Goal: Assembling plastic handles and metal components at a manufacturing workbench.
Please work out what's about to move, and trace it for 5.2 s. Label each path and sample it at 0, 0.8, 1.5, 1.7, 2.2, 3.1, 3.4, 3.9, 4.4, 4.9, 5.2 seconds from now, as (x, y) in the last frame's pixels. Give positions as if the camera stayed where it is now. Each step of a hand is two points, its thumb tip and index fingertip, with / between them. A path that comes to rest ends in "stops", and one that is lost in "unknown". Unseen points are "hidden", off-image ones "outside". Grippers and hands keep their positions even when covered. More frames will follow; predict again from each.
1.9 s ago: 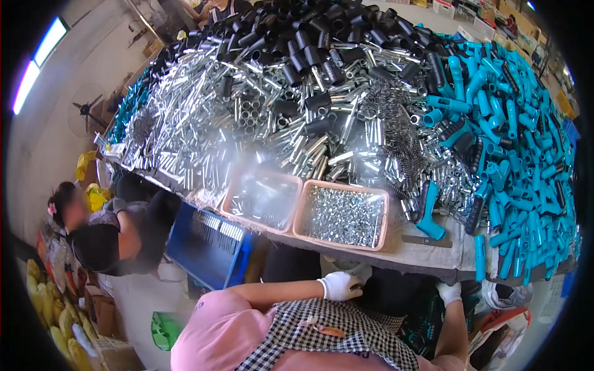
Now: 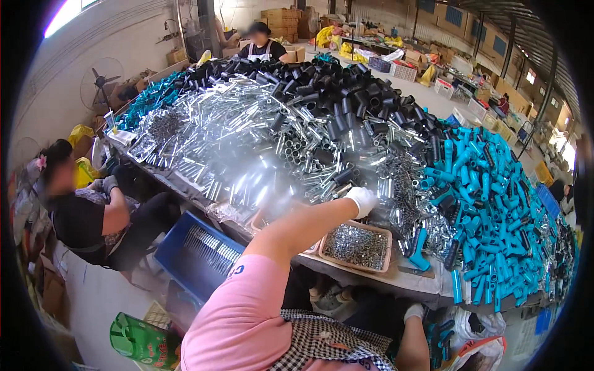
thin metal valve rod: hidden (340, 230) (338, 266) (353, 276) (359, 301) hidden hidden hidden hidden hidden hidden
chrome metal barrel: hidden hidden (383, 291) (380, 289) (358, 315) (377, 321) (377, 315) (434, 275) (419, 275) (356, 299) (351, 318)
left hand: (367, 209)/(370, 204) (349, 239)/(350, 236) (340, 260)/(345, 258) (354, 275)/(357, 272) (357, 288)/(383, 283) (339, 229)/(338, 227) (323, 253)/(326, 249) (298, 235)/(299, 226) (276, 225)/(281, 219) (333, 299)/(340, 287) (344, 325)/(345, 315)
right hand: (405, 307)/(406, 304) (403, 315)/(411, 310) (376, 290)/(373, 286) (394, 280)/(380, 277) (372, 297)/(363, 304) (384, 304)/(376, 310) (389, 301)/(380, 304) (440, 282)/(433, 275) (422, 278)/(423, 271) (363, 307)/(368, 302) (346, 322)/(351, 302)

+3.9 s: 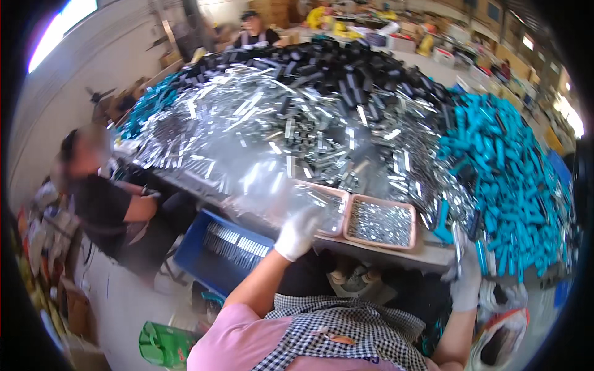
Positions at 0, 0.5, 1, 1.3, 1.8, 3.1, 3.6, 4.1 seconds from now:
chrome metal barrel: (459, 245) (443, 246) (384, 278) (380, 299) (372, 294) (341, 270) (324, 269) (338, 268)
left hand: (316, 219)/(316, 209) (292, 212)/(297, 205) (361, 281)/(365, 267) (374, 306)/(373, 296) (367, 303)/(367, 292) (233, 244)/(230, 244) (234, 235)/(240, 237) (238, 243)/(238, 246)
right hand: (466, 251)/(458, 245) (447, 249)/(447, 242) (391, 286)/(396, 280) (375, 304)/(379, 282) (371, 300)/(372, 278) (343, 280)/(345, 269) (326, 280)/(331, 268) (337, 279)/(342, 267)

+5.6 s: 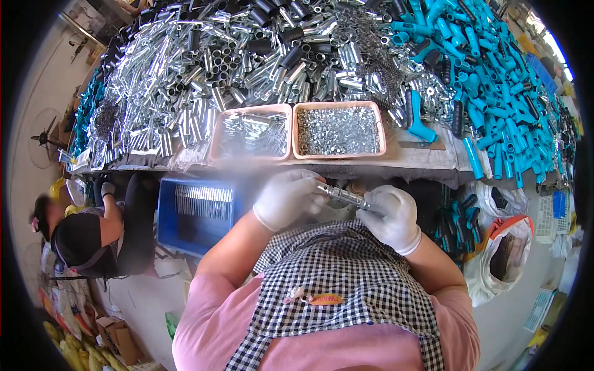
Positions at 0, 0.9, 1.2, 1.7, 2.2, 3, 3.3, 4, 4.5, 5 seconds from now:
chrome metal barrel: (345, 197) (374, 191) (399, 173) (447, 149) (453, 143) (439, 128) (441, 133) (438, 135) (436, 135) (437, 141)
left hand: (310, 177)/(320, 181) (351, 173)/(355, 179) (364, 134)/(361, 131) (245, 79)/(242, 80) (274, 124)/(272, 124) (276, 127)/(273, 127) (276, 125)/(272, 125) (276, 126)/(271, 127) (270, 105)/(262, 92) (408, 52)/(410, 28)
right hand: (361, 214)/(370, 202) (375, 203)/(384, 191) (395, 183)/(402, 175) (436, 144)/(435, 137) (444, 134)/(443, 128) (437, 138)/(440, 131) (439, 139)/(441, 133) (435, 139)/(438, 131) (431, 137)/(434, 129) (430, 143)/(438, 139)

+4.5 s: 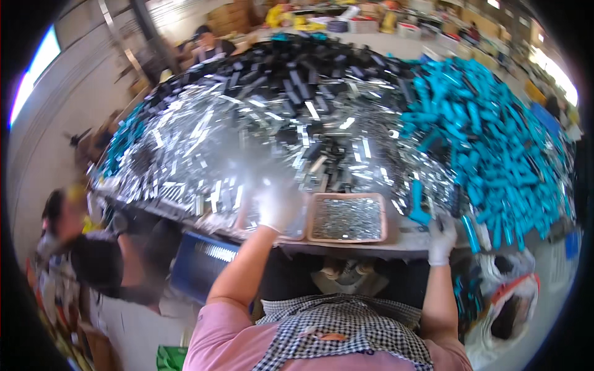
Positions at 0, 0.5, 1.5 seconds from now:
teal plastic handle: (407, 131) (420, 127) (247, 76)
left hand: (296, 192)/(291, 180) (417, 146)/(420, 122) (270, 101)/(231, 77)

